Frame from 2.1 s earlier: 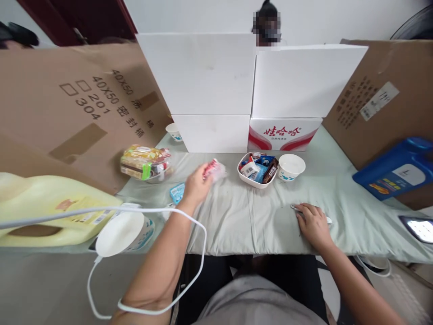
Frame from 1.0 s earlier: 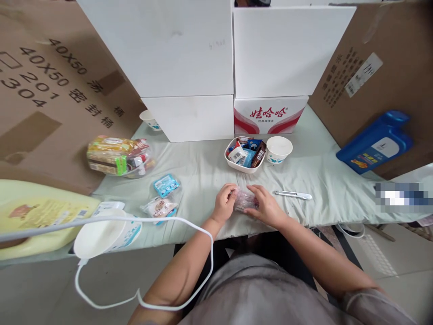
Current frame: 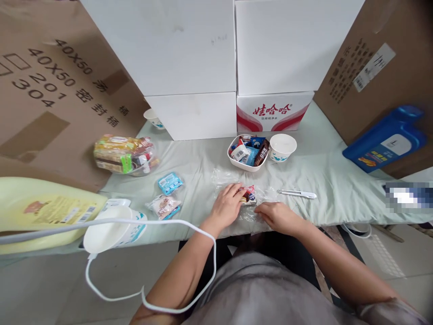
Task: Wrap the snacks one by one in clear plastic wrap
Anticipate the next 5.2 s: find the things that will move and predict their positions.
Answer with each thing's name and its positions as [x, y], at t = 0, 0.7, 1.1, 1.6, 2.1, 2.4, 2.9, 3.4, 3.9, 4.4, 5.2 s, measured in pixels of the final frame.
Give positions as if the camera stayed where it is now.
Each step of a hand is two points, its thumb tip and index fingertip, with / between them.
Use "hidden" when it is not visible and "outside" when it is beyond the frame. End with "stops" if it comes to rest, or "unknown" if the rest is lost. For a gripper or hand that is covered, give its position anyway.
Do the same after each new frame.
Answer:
red and white snack packets: [248, 194] [245, 140] [252, 148] stops
clear plastic wrap sheet: [248, 200] [245, 197] [240, 199] [249, 216] [247, 212] [246, 209] [245, 207] [242, 206] [244, 208] stops
left hand: [240, 202]/[247, 192] [249, 154]/[242, 141] [252, 190]/[253, 181] [229, 249]/[235, 231] [212, 215]/[217, 219] [213, 203]/[210, 216] [216, 208]/[217, 208] [208, 200]/[208, 202] [209, 203]/[208, 201] [210, 203]/[207, 206] [215, 200]/[217, 191]
right hand: [262, 211]/[255, 212] [254, 213]/[254, 194] [254, 214]/[255, 195] [277, 246]/[268, 218] [286, 223]/[278, 219] [275, 213]/[275, 191] [276, 201]/[273, 196] [273, 202]/[270, 201] [280, 205]/[272, 195] [280, 194]/[277, 196] [278, 200]/[277, 191]

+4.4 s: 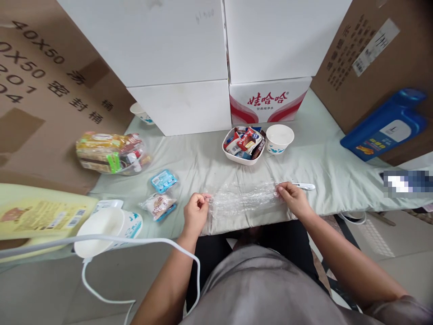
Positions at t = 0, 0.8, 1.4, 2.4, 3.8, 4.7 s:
left hand: [207, 200]/[204, 203] [212, 196]/[214, 187] [252, 214]/[254, 194] [212, 196]/[213, 195] [255, 225]/[257, 211] [253, 228]/[256, 205]
right hand: [278, 187]/[275, 190] [276, 193]/[275, 184] [269, 200]/[266, 190] [278, 189]/[275, 189] [282, 221]/[275, 208] [242, 181]/[242, 180]

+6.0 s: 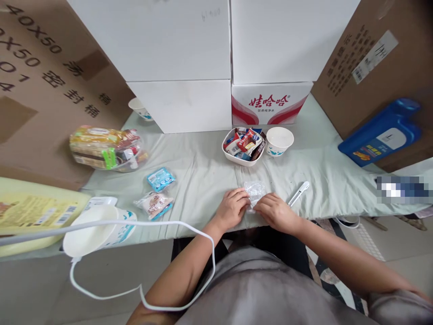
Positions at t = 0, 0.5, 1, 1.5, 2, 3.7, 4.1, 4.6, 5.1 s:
clear plastic wrap sheet: [254, 194] [252, 186] [271, 156] hidden hidden hidden hidden hidden hidden
white paper cup with teal print: [279, 142] [279, 142] [279, 142] [277, 142] [317, 86] stops
clear plastic bowl: [114, 157] [114, 157] [114, 157] [114, 157] [114, 157] [114, 157] [114, 157] [114, 154] [210, 157]
bunch of yellow and green snack packs: [104, 148] [104, 148] [104, 148] [104, 148] [104, 148] [104, 148] [104, 148] [102, 144] [205, 146]
left hand: [245, 204]/[251, 203] [242, 202]/[251, 193] [242, 200]/[246, 197] [242, 200]/[247, 198] [242, 199]/[246, 197] [243, 202]/[247, 199] [239, 196]/[241, 186] [146, 156]/[137, 153] [215, 173]/[213, 167]
right hand: [257, 209]/[254, 209] [256, 177]/[256, 175] [275, 163]/[266, 163] [272, 153]/[275, 146] [288, 141]/[287, 137] [288, 140]/[291, 136] [291, 189]/[289, 181] [293, 187]/[292, 181] [293, 185]/[292, 179]

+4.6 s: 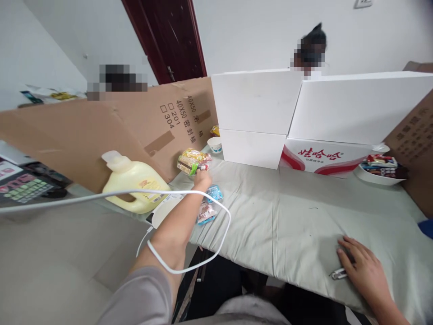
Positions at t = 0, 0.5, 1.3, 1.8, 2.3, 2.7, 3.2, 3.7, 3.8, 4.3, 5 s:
white paper cup with teal print: [215, 144] [215, 144] [215, 144] [215, 144] [215, 144] [215, 144] [215, 144] [215, 144] [215, 144] [211, 146] [211, 131]
clear plastic bowl: [196, 168] [256, 188] [272, 212] [265, 201] [243, 180] [249, 177] [248, 178] [288, 186] stops
bunch of yellow and green snack packs: [194, 161] [254, 179] [274, 196] [256, 194] [235, 189] [223, 186] [229, 186] [224, 188] stops
left hand: [212, 174]/[207, 171] [255, 204]/[255, 197] [277, 203]/[268, 181] [258, 204]/[247, 180] unknown
right hand: [340, 252]/[339, 244] [339, 248]/[338, 242] [280, 216]/[275, 210] [265, 210]/[268, 187] [245, 189]/[252, 169] [254, 182]/[262, 166] [248, 186]/[249, 171] [300, 190]/[296, 191] [301, 198]/[298, 200] [298, 207]/[298, 206] [297, 207]/[294, 208]

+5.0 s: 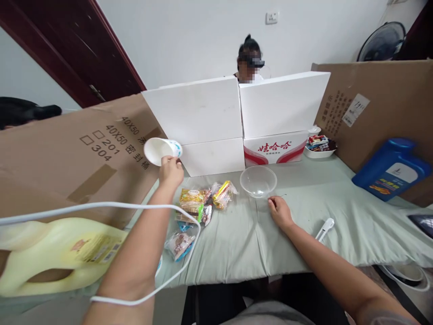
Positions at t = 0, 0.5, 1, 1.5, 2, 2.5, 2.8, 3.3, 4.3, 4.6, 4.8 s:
white paper cup with teal print: [162, 152] [264, 203] [308, 188] [298, 183] stops
white utility knife: [325, 230] [325, 230] [325, 230] [321, 242] [312, 236] [303, 230] [311, 234] stops
yellow snack sticks: [223, 193] [223, 193] [223, 189] [251, 224] [259, 235] [264, 228] [260, 225] [263, 228] [281, 192] [256, 174] [257, 184]
clear plastic wrap sheet: [225, 194] [225, 194] [225, 191] [253, 221] [258, 233] [265, 225] [252, 225] [260, 231] [264, 220] [265, 220] [261, 226]
left hand: [179, 164]/[180, 160] [266, 239]/[274, 225] [239, 198]/[238, 187] [249, 218]/[253, 218] [250, 222]/[249, 216] [248, 221]/[250, 221] [235, 214]/[235, 214] [253, 228]/[253, 224] [251, 241]/[248, 225] [253, 242]/[249, 230] [255, 247]/[251, 232]
right hand: [270, 200]/[268, 202] [279, 228]/[271, 216] [307, 198]/[307, 195] [328, 239]/[313, 230] [274, 237]/[266, 231] [301, 227]/[296, 222] [273, 223]/[265, 220] [267, 219]/[265, 220] [274, 202]/[274, 184] [253, 179]/[253, 164] [255, 220]/[250, 207]

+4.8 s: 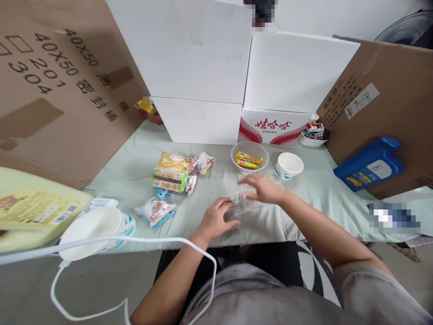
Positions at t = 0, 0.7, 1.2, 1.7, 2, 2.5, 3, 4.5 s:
clear plastic wrap sheet: [248, 201] [249, 223] [250, 229] [256, 226] [248, 222] [248, 225] [246, 222] [239, 212]
left hand: [237, 220]/[235, 206] [225, 228]/[223, 222] [252, 238]/[256, 213] [254, 242]/[256, 213] [234, 208]/[232, 191] [207, 253]/[223, 241] [214, 219]/[217, 226] [239, 220]/[243, 209]
right hand: [243, 196]/[239, 183] [273, 241]/[271, 232] [258, 211]/[261, 208] [281, 182]/[282, 182] [259, 212]/[259, 196] [289, 251]/[281, 233] [284, 232]/[276, 228] [246, 215]/[245, 195]

